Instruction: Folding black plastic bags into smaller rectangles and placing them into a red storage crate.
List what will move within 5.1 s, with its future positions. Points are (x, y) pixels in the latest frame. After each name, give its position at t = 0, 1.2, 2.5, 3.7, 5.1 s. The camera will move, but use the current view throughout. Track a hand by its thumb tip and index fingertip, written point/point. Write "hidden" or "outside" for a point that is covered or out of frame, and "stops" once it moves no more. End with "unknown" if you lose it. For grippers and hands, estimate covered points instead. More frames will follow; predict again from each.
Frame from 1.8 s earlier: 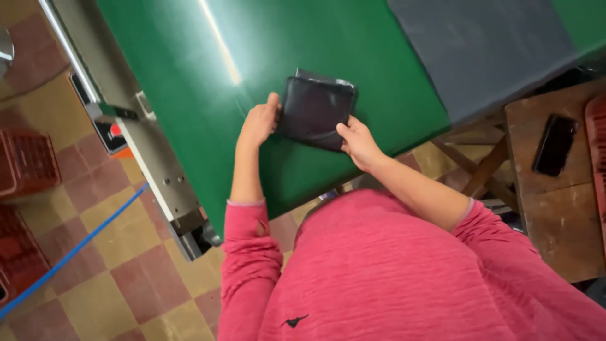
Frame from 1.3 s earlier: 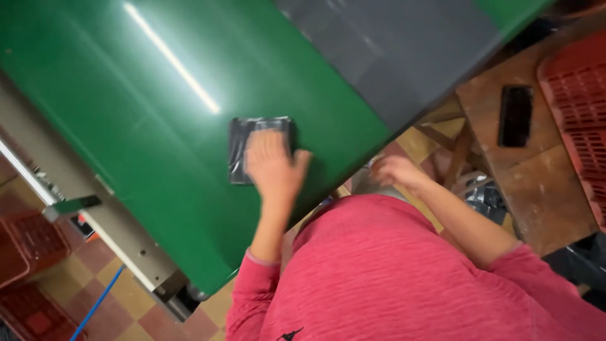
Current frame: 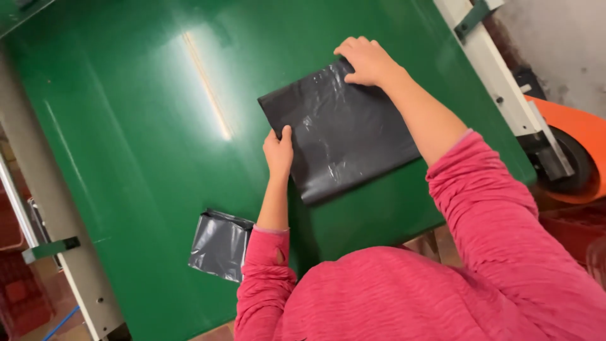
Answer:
black plastic bag: (343, 131) (381, 188) (230, 285) outside hidden
left hand: (287, 125)/(283, 124) (363, 243)/(352, 239) (203, 283)/(191, 287) outside outside
right hand: (347, 80)/(337, 54) (370, 244)/(360, 230) (244, 291)/(245, 271) outside outside

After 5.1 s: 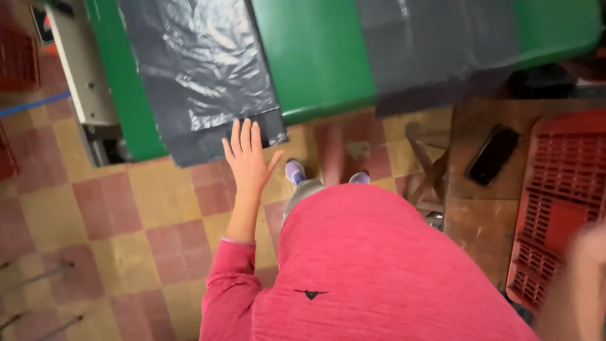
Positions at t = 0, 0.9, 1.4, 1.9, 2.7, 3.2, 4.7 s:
black plastic bag: (204, 66) (222, 76) (223, 63) (218, 40) (214, 65) (232, 70) (214, 101)
left hand: (282, 151)/(254, 124) (254, 156)/(257, 148) (201, 179)/(203, 161) (140, 11)/(133, 6) (121, 40)/(179, 36) (202, 114)/(176, 81) (316, 151)/(327, 132)
right hand: (592, 187)/(587, 183) (310, 137)/(316, 133) (320, 145)/(313, 144) outside (239, 39)/(227, 23) (272, 97)/(259, 77) (362, 157)/(352, 145)

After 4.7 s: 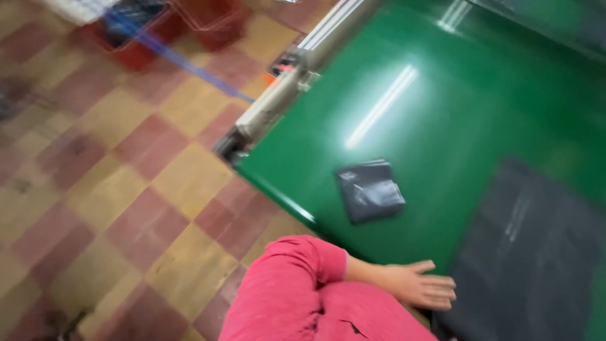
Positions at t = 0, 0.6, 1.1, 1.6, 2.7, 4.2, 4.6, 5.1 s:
black plastic bag: (526, 260) (523, 279) (509, 269) (526, 278) (551, 330) (405, 228) (439, 301) outside
left hand: (418, 306)/(446, 306) (507, 298)/(514, 294) (479, 222)/(463, 216) (489, 226)/(496, 243) (571, 296)/(532, 304) (406, 205)/(408, 192) (472, 300)/(494, 297) outside
right hand: (422, 339)/(419, 320) outside (580, 270)/outside (583, 273)/(594, 262) outside (412, 232)/(460, 218) (460, 313)/(481, 304) outside

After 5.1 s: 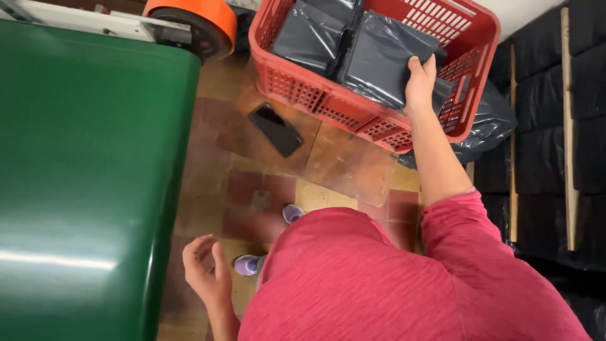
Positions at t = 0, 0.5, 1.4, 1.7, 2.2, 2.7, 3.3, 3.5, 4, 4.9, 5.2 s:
black plastic bag: (388, 59) (397, 80) hidden hidden hidden hidden hidden hidden hidden hidden hidden
black plastic bag: hidden outside outside outside outside outside outside outside outside (58, 340) (94, 331)
black plastic bag: hidden (77, 192) (77, 192) (77, 192) (77, 192) (77, 192) (77, 192) (77, 192) (77, 192) (77, 192) (99, 178)
left hand: (216, 243)/(206, 237) (225, 260)/(204, 256) outside outside outside outside outside outside outside outside (189, 257)/(189, 236)
right hand: (412, 56)/(415, 42) (418, 81)/(454, 63) (154, 316)/(156, 297) outside (83, 294)/(105, 310) outside outside outside outside (201, 241)/(212, 241) (229, 183)/(216, 182)

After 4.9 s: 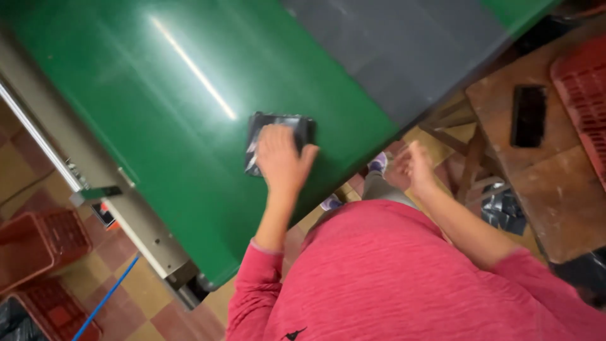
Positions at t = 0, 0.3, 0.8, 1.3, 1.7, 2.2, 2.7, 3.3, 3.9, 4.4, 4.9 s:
black plastic bag: (279, 142) (296, 155) (296, 155) (296, 155) (296, 155) (296, 155) (296, 155) (296, 155) hidden hidden hidden
black plastic bag: (398, 43) (407, 34) (423, 22) (405, 21) (412, 30) (451, 37) (503, 31) (501, 39) (323, 149) (332, 163) (523, 158)
left hand: (313, 147)/(288, 128) (414, 142)/(436, 123) (431, 90)/(437, 77) (344, 22)/(332, 27) (346, 45)/(358, 38) (422, 100)/(411, 72) (490, 22)/(466, 39) (485, 26)/(470, 21) (306, 141)/(282, 145) (317, 148)/(301, 149) (426, 190)/(412, 174)
right hand: (402, 145)/(398, 155) (466, 110)/(443, 106) (562, 8)/outside outside outside (497, 46)/(491, 38) (497, 82)/(488, 78) (515, 55)/(515, 50) (338, 146)/(335, 118) (334, 155)/(330, 122) (546, 161)/(554, 152)

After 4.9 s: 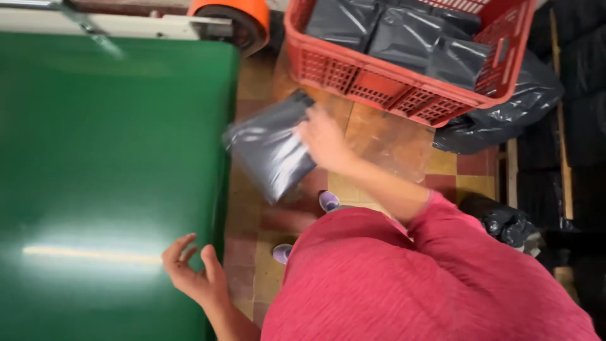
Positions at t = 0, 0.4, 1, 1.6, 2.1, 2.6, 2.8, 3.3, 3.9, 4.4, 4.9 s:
black plastic bag: (272, 145) (448, 16) (442, 19) hidden hidden hidden hidden hidden hidden hidden hidden
left hand: (208, 240)/(183, 239) (399, 92)/(403, 69) (468, 27)/(472, 4) (262, 266)/(250, 262) outside outside outside outside outside outside outside
right hand: (299, 127)/(302, 113) (477, 10)/outside (463, 30)/(475, 15) (316, 217)/(307, 216) (197, 297)/(195, 280) (162, 324)/(136, 313) (194, 303)/(190, 304) (69, 276)/(92, 295) (53, 306)/(24, 298) (59, 299)/(42, 297) (151, 336)/outside

